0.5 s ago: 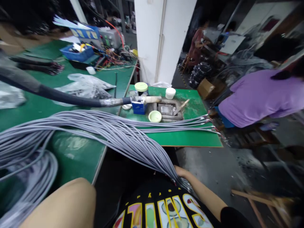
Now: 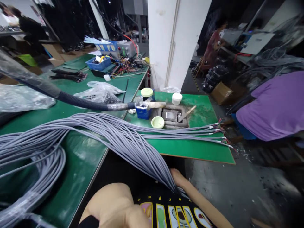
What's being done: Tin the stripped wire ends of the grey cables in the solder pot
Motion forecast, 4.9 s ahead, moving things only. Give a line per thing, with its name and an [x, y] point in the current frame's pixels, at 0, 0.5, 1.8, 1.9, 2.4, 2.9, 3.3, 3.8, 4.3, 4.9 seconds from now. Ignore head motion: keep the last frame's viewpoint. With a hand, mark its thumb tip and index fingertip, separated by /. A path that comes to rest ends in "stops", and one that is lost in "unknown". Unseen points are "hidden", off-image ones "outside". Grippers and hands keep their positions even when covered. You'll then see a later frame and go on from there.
grey cable with stripped wire ends: hidden hidden [202, 148] [199, 162] [186, 163] [180, 158] [178, 160] [175, 162] [174, 171] [174, 171]

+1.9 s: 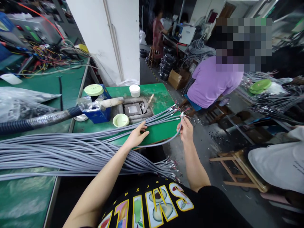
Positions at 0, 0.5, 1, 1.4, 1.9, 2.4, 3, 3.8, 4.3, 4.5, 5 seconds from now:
grey cable with stripped wire ends: [167, 141] [155, 148] [149, 146] [147, 149] [145, 152] [147, 160] [147, 160] [146, 141] [146, 139] [147, 139] [152, 134]
left hand: [148, 131]/[147, 123] [154, 142]/[153, 141] [141, 141]/[140, 140] [138, 142]/[137, 145] [137, 145]/[138, 148] [142, 140]/[144, 142] [134, 138]/[135, 142] outside unknown
right hand: [182, 119]/[179, 116] [155, 150]/[151, 148] [151, 148]/[148, 149] [149, 151]/[143, 151] [148, 152]/[144, 153] [144, 140]/[140, 136] [139, 137]/[140, 140] [122, 120]/[127, 121] [121, 122]/[124, 121] [123, 119]/[127, 120] [136, 108]/[139, 110]

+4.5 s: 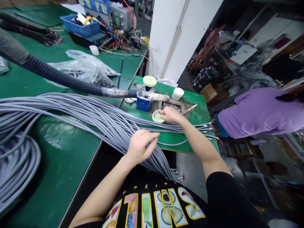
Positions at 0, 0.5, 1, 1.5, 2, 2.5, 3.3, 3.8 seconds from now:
grey cable with stripped wire ends: [177, 144] [179, 141] [180, 141] [177, 142] [178, 142] [183, 141] stops
left hand: [155, 142]/[162, 137] [153, 133]/[153, 132] stops
right hand: [163, 116]/[165, 117] [175, 110]/[176, 113] [174, 110]/[176, 112] [161, 117]/[165, 119] [164, 114]/[167, 116] [175, 111]/[177, 113] [178, 109]/[180, 112] [177, 109]/[178, 112]

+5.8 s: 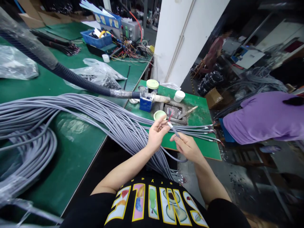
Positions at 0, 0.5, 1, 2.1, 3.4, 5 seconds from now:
grey cable with stripped wire ends: [177, 135] [173, 155] [163, 161] [163, 159] [166, 158] [164, 155]
left hand: [170, 126]/[168, 119] [174, 138]/[175, 142] [170, 143]/[170, 149] [164, 142]/[166, 146] [166, 143]/[164, 146] [157, 133]/[159, 136]
right hand: [174, 138]/[170, 142] [171, 129]/[171, 131] [170, 137]/[168, 136] [162, 134]/[163, 134] [162, 134]/[162, 135] [160, 144]/[154, 141]

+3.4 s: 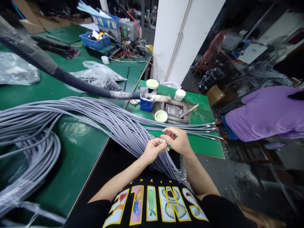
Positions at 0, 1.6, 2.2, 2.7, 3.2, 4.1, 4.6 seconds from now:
grey cable with stripped wire ends: [169, 158] [166, 155] [191, 118] [185, 113] [182, 113] [190, 111] [186, 109]
left hand: [167, 143]/[166, 146] [158, 133]/[160, 136] unknown
right hand: [163, 134]/[164, 135] [162, 144]/[156, 142] [169, 105]/[168, 109] [163, 106]/[163, 111] [161, 106]/[162, 112] [180, 98]/[179, 103] [178, 98]/[177, 102]

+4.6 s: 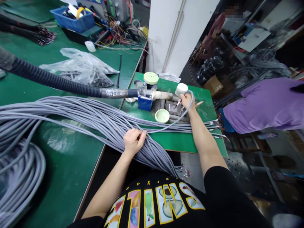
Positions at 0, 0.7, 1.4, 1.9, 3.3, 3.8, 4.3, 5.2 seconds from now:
grey cable with stripped wire ends: [189, 106] [211, 130] [177, 179] [175, 184] [176, 185] [207, 169] [183, 169] hidden
left hand: [146, 131]/[143, 137] [146, 132]/[145, 136] [170, 144]/[170, 154] [170, 149]/[172, 158] [170, 146]/[173, 156] outside unknown
right hand: [180, 94]/[179, 99] [191, 109]/[186, 110] [170, 167]/[163, 168] [171, 170]/[163, 173] [170, 171]/[163, 173] [215, 171]/[210, 165] [188, 165]/[184, 160] [215, 146]/[206, 141]

